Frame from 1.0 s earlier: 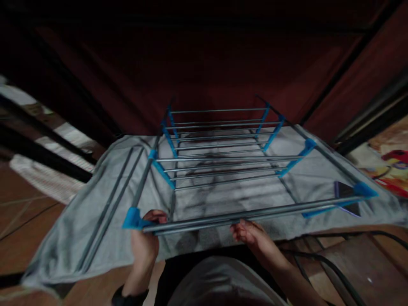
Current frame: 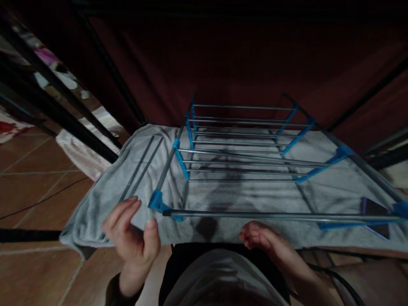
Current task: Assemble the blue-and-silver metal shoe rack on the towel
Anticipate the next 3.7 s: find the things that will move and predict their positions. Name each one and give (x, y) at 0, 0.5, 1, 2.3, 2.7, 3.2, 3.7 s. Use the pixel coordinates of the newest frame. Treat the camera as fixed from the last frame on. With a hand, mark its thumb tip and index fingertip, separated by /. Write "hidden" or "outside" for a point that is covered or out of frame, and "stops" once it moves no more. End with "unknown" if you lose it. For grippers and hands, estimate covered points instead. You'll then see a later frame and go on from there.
blue-and-silver metal shoe rack: (245, 163) (245, 163) (245, 163) (241, 153) stops
left hand: (157, 216)/(149, 202) (215, 217)/(225, 207) (231, 189)/(239, 169) (306, 157)/(306, 158) stops
right hand: (255, 226)/(245, 234) (297, 236)/(283, 233) (404, 147)/(388, 147) (331, 146)/(328, 150) (330, 145)/(328, 150) (332, 148)/(328, 151) (333, 148)/(327, 149)

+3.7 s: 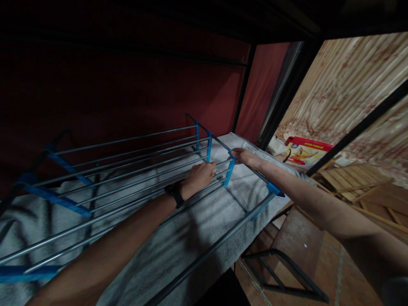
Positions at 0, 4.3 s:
blue-and-silver metal shoe rack: (159, 191) (174, 196)
right hand: (230, 154)/(227, 156) (44, 255)/(50, 252)

